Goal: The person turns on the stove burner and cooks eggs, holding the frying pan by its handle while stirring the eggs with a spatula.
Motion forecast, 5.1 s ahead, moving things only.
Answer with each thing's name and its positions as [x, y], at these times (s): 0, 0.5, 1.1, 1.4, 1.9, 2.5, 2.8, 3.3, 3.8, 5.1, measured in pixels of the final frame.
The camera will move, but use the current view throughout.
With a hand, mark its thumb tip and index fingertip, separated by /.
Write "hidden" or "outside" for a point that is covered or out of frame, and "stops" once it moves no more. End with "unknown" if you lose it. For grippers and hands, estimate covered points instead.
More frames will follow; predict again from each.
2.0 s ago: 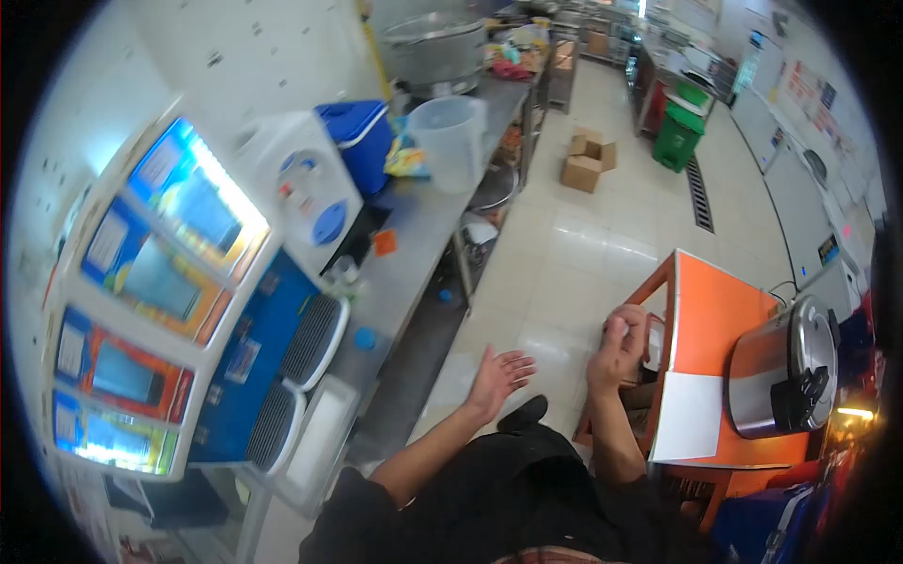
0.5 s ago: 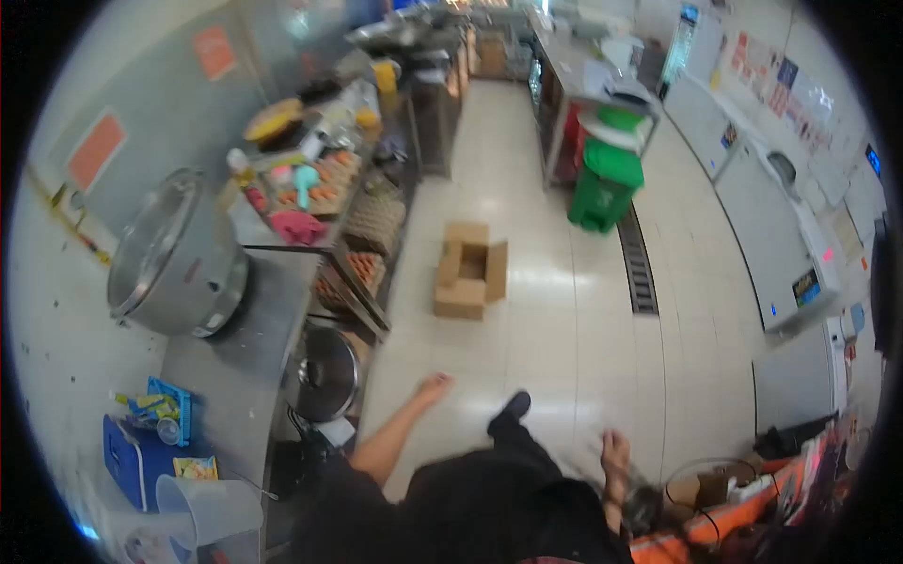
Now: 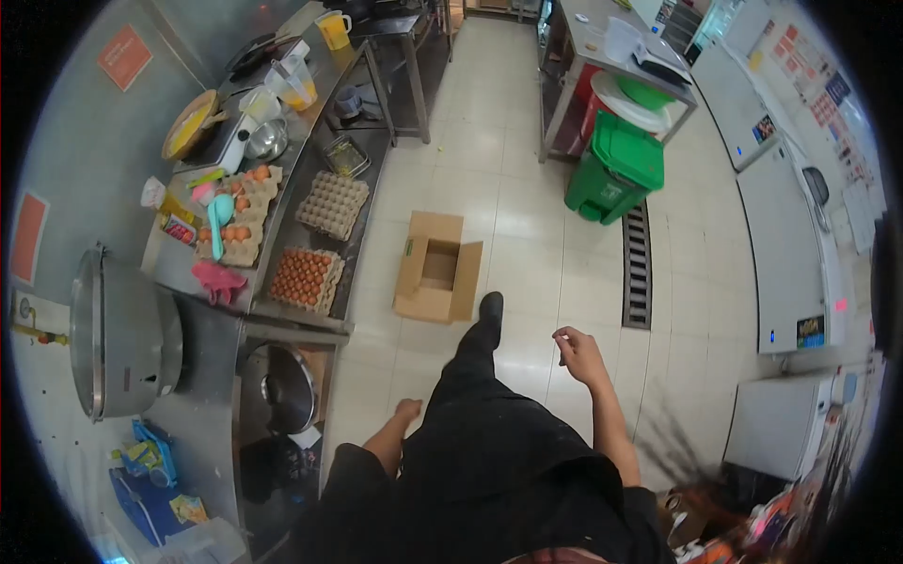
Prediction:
left hand: [422, 398]/[415, 404] [418, 214]/[422, 221] [423, 231]/[429, 242] [327, 146]/[327, 152] [242, 131]/[238, 140] [244, 145]/[248, 147] [241, 138]/[248, 138] [247, 126]/[251, 137] [271, 37]/[273, 49] [419, 115]/[424, 118]
right hand: [560, 334]/[559, 336] [597, 259]/[596, 251] [516, 148]/[519, 152] [448, 103]/[451, 105] [407, 109]/[407, 109] [358, 72]/[363, 76] [325, 62]/[330, 62] [324, 68]/[323, 64] [395, 26]/[397, 28] [425, 2]/[427, 2]

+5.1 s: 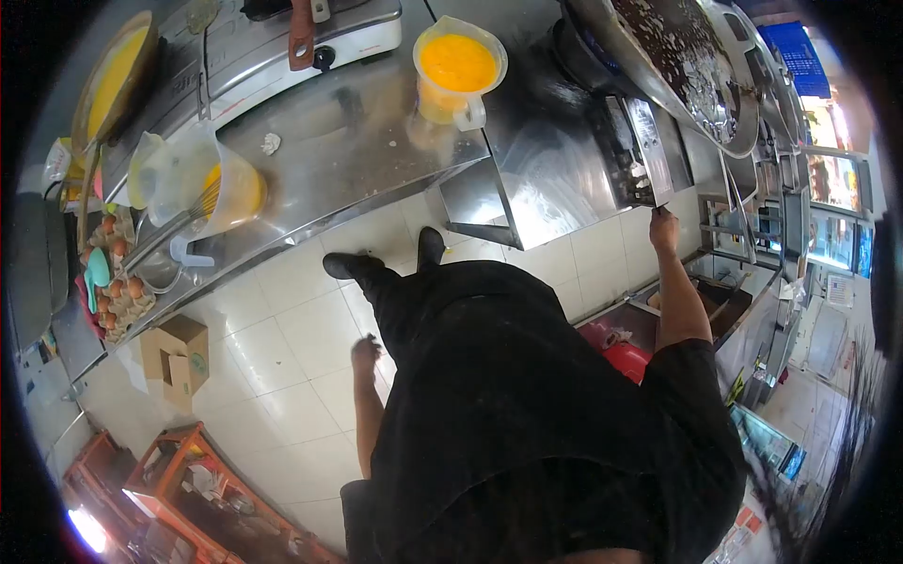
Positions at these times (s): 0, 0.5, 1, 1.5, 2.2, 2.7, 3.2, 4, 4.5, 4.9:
slotted metal spatula: [202, 59] [202, 59] [202, 59] [202, 59] [202, 59] [199, 50] [158, 13] [115, 61] [78, 100] [84, 83]
left hand: [371, 333]/[375, 336] [358, 349]/[364, 353] [348, 328]/[355, 332] [361, 344]/[365, 348] [248, 365]/[253, 359] [68, 257]/[68, 251] [66, 214]/[74, 206] stops
right hand: [655, 205]/[656, 206] [655, 205]/[655, 208] [653, 205]/[654, 208] [636, 229]/[641, 231] [469, 278]/[474, 274] [197, 106]/[216, 75] [146, 73]/[158, 64] [92, 69]/[111, 50] unknown

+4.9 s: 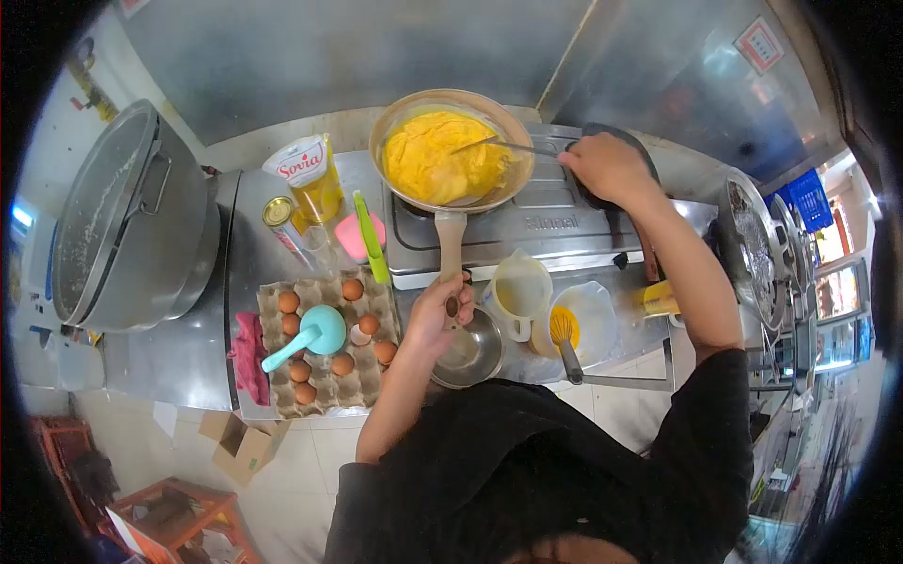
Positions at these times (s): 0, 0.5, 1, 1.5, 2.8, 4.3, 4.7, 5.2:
slotted metal spatula: [501, 144] [479, 156] [460, 200] [449, 189] [466, 121] [426, 173] [524, 219] [490, 166]
left hand: [456, 274]/[466, 273] [470, 277]/[476, 279] [473, 278]/[476, 281] [472, 277]/[476, 281] stops
right hand: [568, 158]/[586, 163] [537, 174]/[550, 182] [504, 226]/[516, 235] [525, 199]/[529, 200] [516, 130]/[520, 130] [490, 202]/[485, 192] [582, 242]/[571, 226] [550, 191]/[559, 186]

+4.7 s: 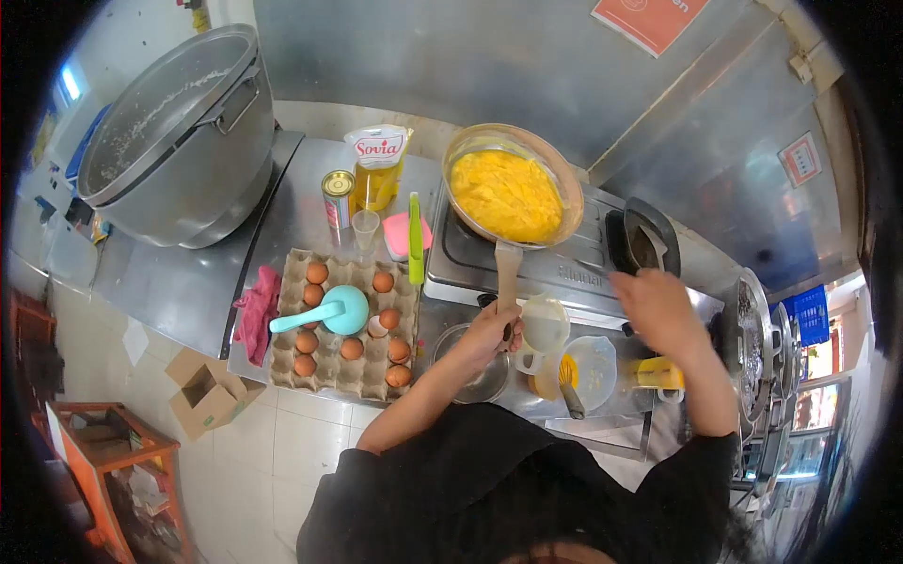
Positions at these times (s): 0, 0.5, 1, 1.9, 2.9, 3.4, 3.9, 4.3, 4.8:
slotted metal spatula: [576, 261] [562, 208] [556, 202] [612, 228] [568, 182] [596, 254] [582, 236] [543, 205] [571, 219]
right hand: [624, 290]/[616, 276] [610, 241]/[616, 240] [594, 240]/[598, 243] [634, 246]/[636, 248] [595, 218]/[595, 214] [636, 276]/[635, 279] [627, 276]/[626, 278] [568, 251]/[568, 251] [605, 255]/[605, 259]

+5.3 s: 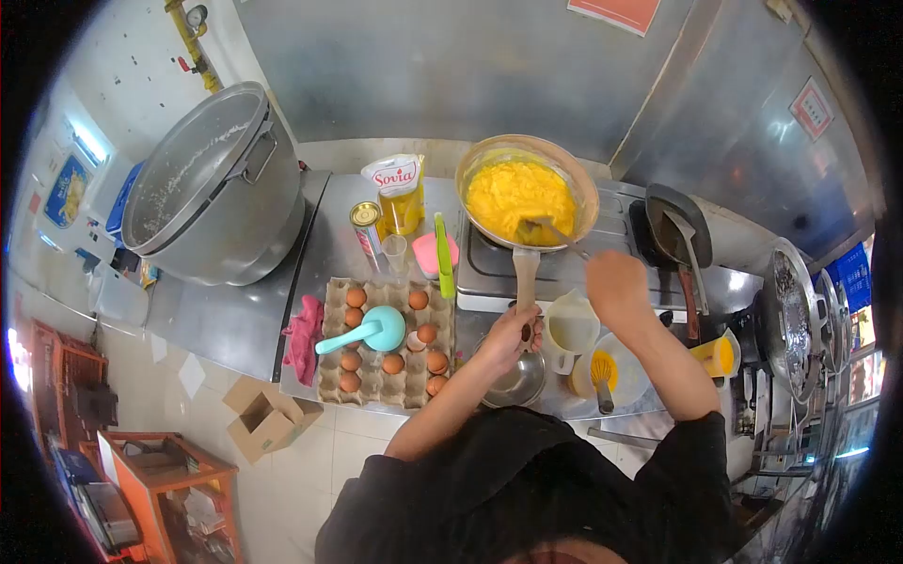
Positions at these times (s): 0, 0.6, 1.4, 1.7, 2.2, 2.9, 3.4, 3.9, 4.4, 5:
slotted metal spatula: [556, 234] [605, 192] [575, 221] [564, 217] hidden hidden [598, 176] [597, 176] [603, 185] [588, 193]
left hand: [535, 303]/[538, 312] [516, 325]/[523, 330] [516, 328]/[522, 332] [515, 328]/[521, 331] [470, 356]/[474, 359] [439, 501]/[439, 502] [445, 484]/[445, 487] [455, 469]/[452, 472] [448, 475]/[449, 474] [448, 474]/[444, 478]
right hand: [597, 265]/[602, 270] [636, 212]/[637, 220] [612, 244]/[617, 257] [614, 244]/[618, 255] [631, 230]/[634, 227] [632, 225]/[635, 218] [632, 210]/[636, 211] [638, 208]/[643, 206] [641, 213]/[645, 214] [653, 220]/[653, 214]

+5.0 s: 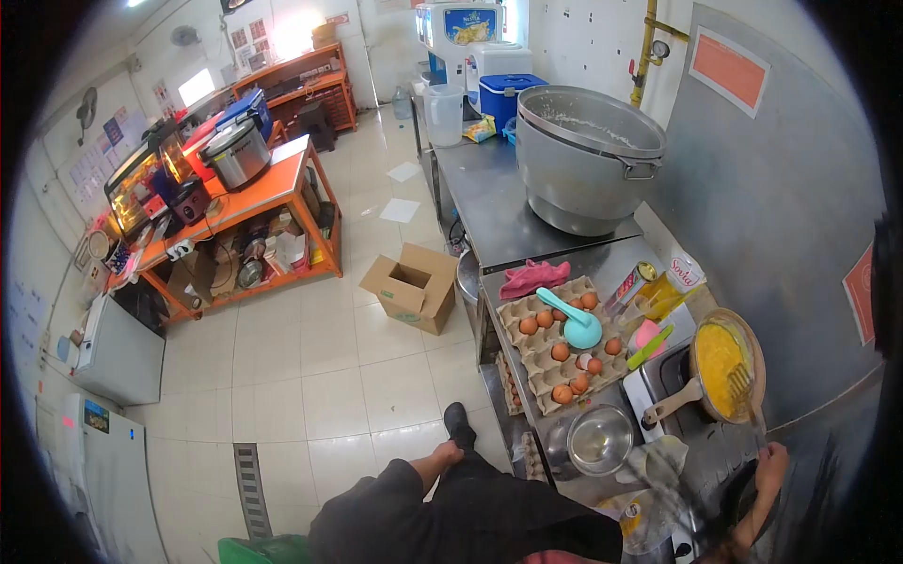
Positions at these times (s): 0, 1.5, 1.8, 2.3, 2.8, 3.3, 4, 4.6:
slotted metal spatula: [751, 406] [726, 403] stops
left hand: [463, 448]/[453, 447] [644, 398]/[640, 398] [664, 398]/[660, 400] [714, 437]/[742, 415] [721, 346]/[732, 348] [723, 380]/[731, 379] [722, 371]/[730, 363] [713, 368]/[719, 362]
right hand: [767, 447]/[770, 445] [737, 444]/[732, 452] [729, 487]/[742, 485] [740, 463]/[724, 416] [760, 463]/[755, 407] [752, 458]/[750, 397] [762, 450]/[749, 401] [747, 412]/[749, 393]

